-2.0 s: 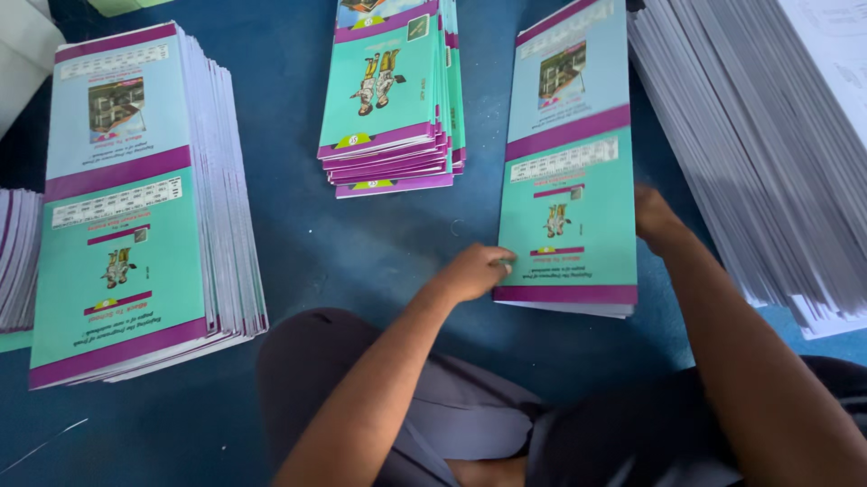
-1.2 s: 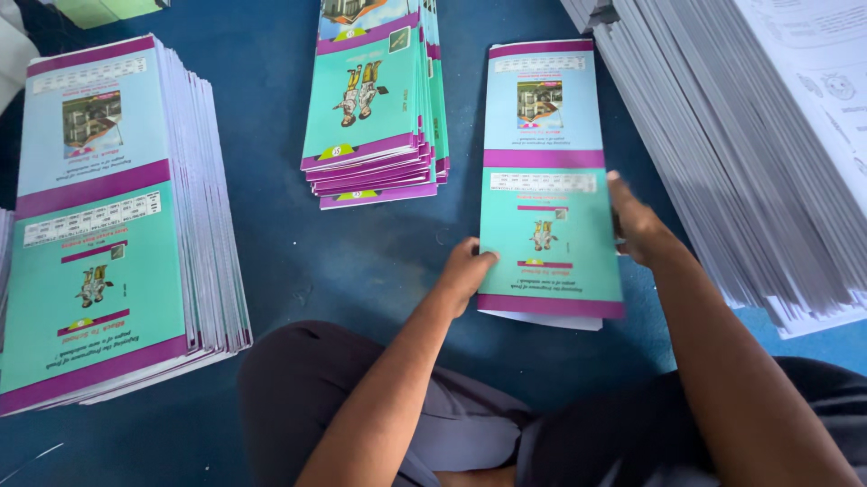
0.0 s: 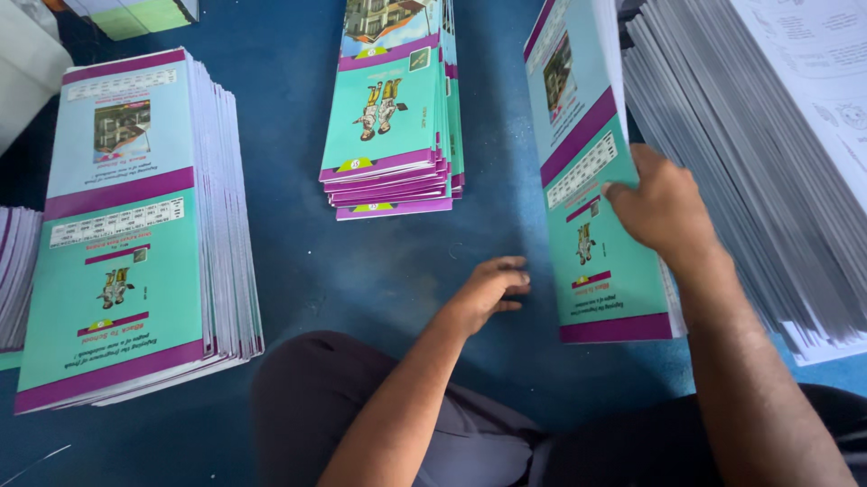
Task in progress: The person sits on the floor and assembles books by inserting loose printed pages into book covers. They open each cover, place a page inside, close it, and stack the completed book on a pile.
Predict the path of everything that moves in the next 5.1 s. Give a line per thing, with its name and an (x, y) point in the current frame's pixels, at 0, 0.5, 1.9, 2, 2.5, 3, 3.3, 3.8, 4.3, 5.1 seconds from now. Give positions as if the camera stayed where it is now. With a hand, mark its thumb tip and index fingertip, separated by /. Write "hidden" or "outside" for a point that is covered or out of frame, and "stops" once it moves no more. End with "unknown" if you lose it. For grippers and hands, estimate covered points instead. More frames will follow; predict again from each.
teal and purple book: (585, 156) (595, 177) (587, 105) (590, 105) (583, 114) (540, 119) (540, 115) (530, 83) outside (185, 109)
left hand: (525, 275)/(525, 261) (533, 285)/(533, 271) (500, 147)/(502, 129) (500, 144)/(502, 124) (500, 152)/(496, 131) (467, 206)/(460, 180) (467, 216)/(458, 194) (456, 202)/(451, 181) (380, 146)/(369, 118) (179, 183)/(172, 164)
right hand: (610, 188)/(621, 163) (617, 206)/(638, 189) (624, 154)/(641, 123) (630, 136)/(648, 103) (613, 142)/(632, 96) (572, 187)/(574, 157) (571, 208)/(571, 188) (564, 190)/(563, 169) (511, 144)/(517, 119) (318, 218)/(311, 162)

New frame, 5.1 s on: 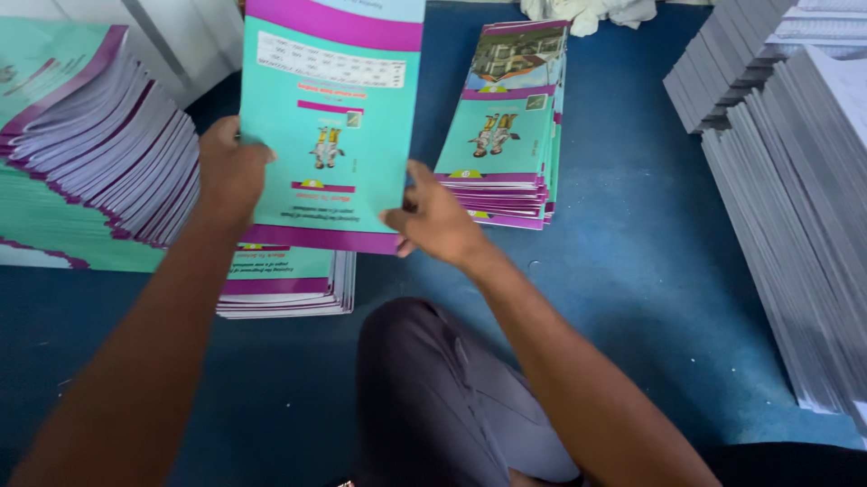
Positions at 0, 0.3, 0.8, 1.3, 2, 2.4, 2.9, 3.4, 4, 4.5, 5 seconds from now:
teal and purple book: (333, 47) (304, 108) (314, 176) (300, 183) (291, 193) (253, 172) stops
teal and purple book cover: (507, 100) (507, 100) (507, 100) (507, 100) (507, 100) (507, 100) (507, 100) (507, 100) (507, 100) (613, 95) (686, 90)
left hand: (272, 153)/(271, 135) (245, 196)/(244, 177) (251, 246)/(253, 232) (243, 247)/(222, 238) (247, 259)/(212, 231) (290, 229)/(281, 190) (388, 228)/(388, 202) (458, 245)/(454, 210) (493, 254)/(486, 204) (517, 242)/(511, 209) (525, 241)/(532, 223)
right hand: (384, 215)/(392, 163) (345, 247)/(353, 204) (353, 290)/(360, 265) (339, 297)/(355, 274) (325, 311)/(359, 268) (352, 254)/(370, 230) (486, 257)/(490, 236) (587, 320)/(596, 302) (595, 342)/(615, 326) (601, 354)/(625, 336) (600, 341)/(622, 327)

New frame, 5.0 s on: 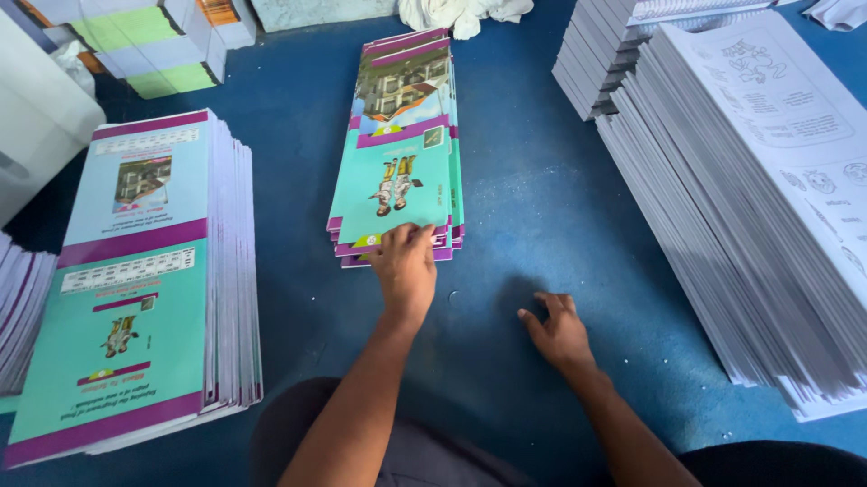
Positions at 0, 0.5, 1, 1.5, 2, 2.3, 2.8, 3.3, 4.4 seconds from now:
teal and purple book cover: (400, 139) (385, 169) (388, 187) (384, 189) (394, 181) (399, 200) (414, 201) (421, 194) (478, 217)
left hand: (431, 243)/(431, 226) (472, 262)/(470, 247) (499, 285)/(498, 275) (466, 263)/(457, 256) (406, 250)/(399, 238) (427, 242)/(424, 224) (481, 261)/(477, 231) (487, 262)/(484, 236) (409, 258)/(414, 257)
right hand: (522, 313)/(540, 294) (516, 297)/(527, 286) (525, 261)/(493, 275) (515, 272)/(501, 272) (514, 278)/(512, 269) (499, 286)/(507, 270) (497, 267)/(485, 256) (496, 269)/(486, 261) (615, 282)/(622, 283)

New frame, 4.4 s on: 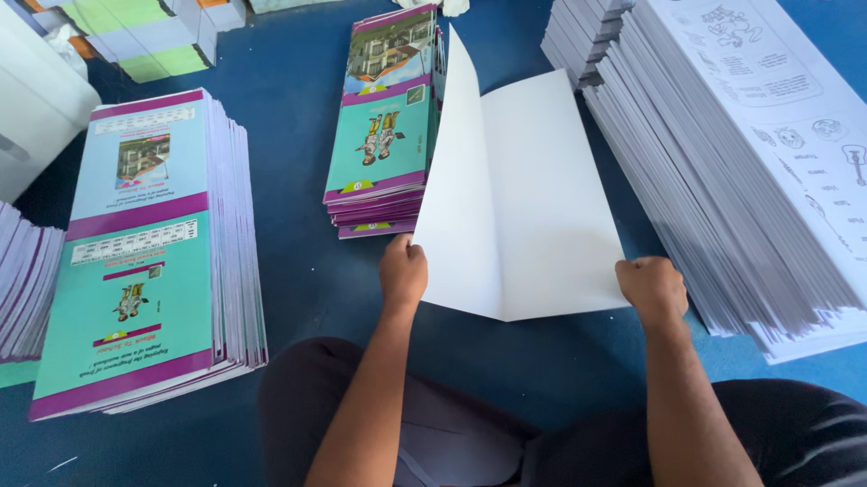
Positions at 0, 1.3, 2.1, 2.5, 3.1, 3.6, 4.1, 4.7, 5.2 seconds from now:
teal and purple book cover: (494, 203) (505, 210) (506, 206) (506, 208) (499, 208) (494, 221) (491, 223) (488, 221) (487, 218)
bundle of printed pages: (788, 116) (788, 116) (788, 116) (788, 116) (788, 116) (823, 139) (777, 155) (757, 161) (744, 155)
left hand: (414, 246)/(418, 245) (421, 255)/(414, 248) (426, 248)/(424, 238) (423, 249)/(422, 237) (409, 249)/(411, 234) (395, 261)/(396, 240) (397, 264)/(398, 242) (397, 260)/(397, 237) (397, 259)/(396, 234)
right hand: (625, 268)/(631, 269) (518, 304)/(543, 268) (633, 182)/(647, 155) (740, 181)/(782, 149) (787, 189)/(793, 189) (745, 181)/(765, 184) (771, 200)/(842, 225) (771, 209)/(834, 236) (790, 204)/(834, 222)

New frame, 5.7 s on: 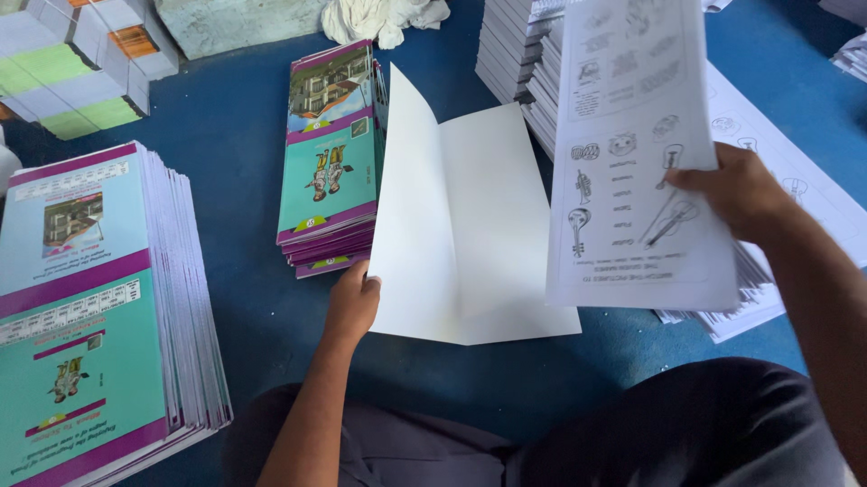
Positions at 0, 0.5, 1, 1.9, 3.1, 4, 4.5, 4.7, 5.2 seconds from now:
teal and purple book cover: (452, 227) (449, 239) (444, 248) (440, 256) (495, 228) (497, 239) (507, 232) (515, 218) (513, 220)
bundle of printed pages: (634, 142) (541, 195) (509, 218) (505, 225) hidden hidden hidden hidden hidden
left hand: (376, 279)/(378, 261) (398, 281)/(398, 258) (401, 292)/(402, 266) (423, 288)/(439, 288) (465, 368)/(470, 325) (471, 323)/(475, 319) (480, 327)/(488, 324) (497, 337)/(495, 327) (504, 346)/(502, 337)
right hand: (670, 173)/(672, 171) (572, 224)/(571, 208) (537, 245)/(539, 235) (530, 250)/(529, 236) (532, 272)/(541, 275) (535, 278)/(554, 275) (551, 246)/(551, 240) (550, 233)/(551, 217) (546, 247)/(550, 221)

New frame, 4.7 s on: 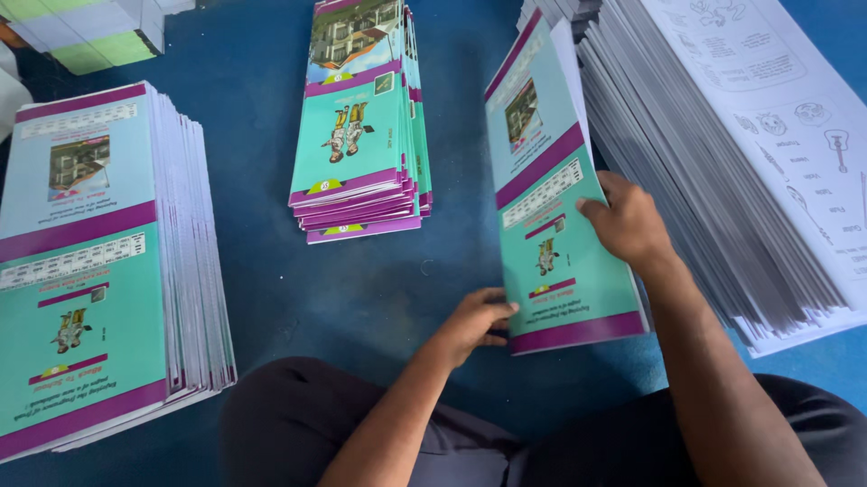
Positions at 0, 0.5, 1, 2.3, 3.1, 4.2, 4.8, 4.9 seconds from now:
teal and purple book cover: (547, 183) (545, 185) (549, 185) (544, 139) (545, 170) (537, 170) (538, 160) (530, 146)
left hand: (514, 304)/(512, 294) (520, 313)/(517, 304) (509, 299)/(510, 298) (477, 147)/(466, 129) (486, 224)/(480, 191) (472, 273)/(463, 248) (470, 265)/(461, 248) (465, 260)/(457, 244)
right hand: (583, 201)/(586, 184) (577, 215)/(584, 189) (587, 212)/(587, 187) (595, 176)/(612, 148) (583, 203)/(590, 143) (573, 230)/(567, 214) (571, 242)/(567, 227) (568, 235)/(565, 215)

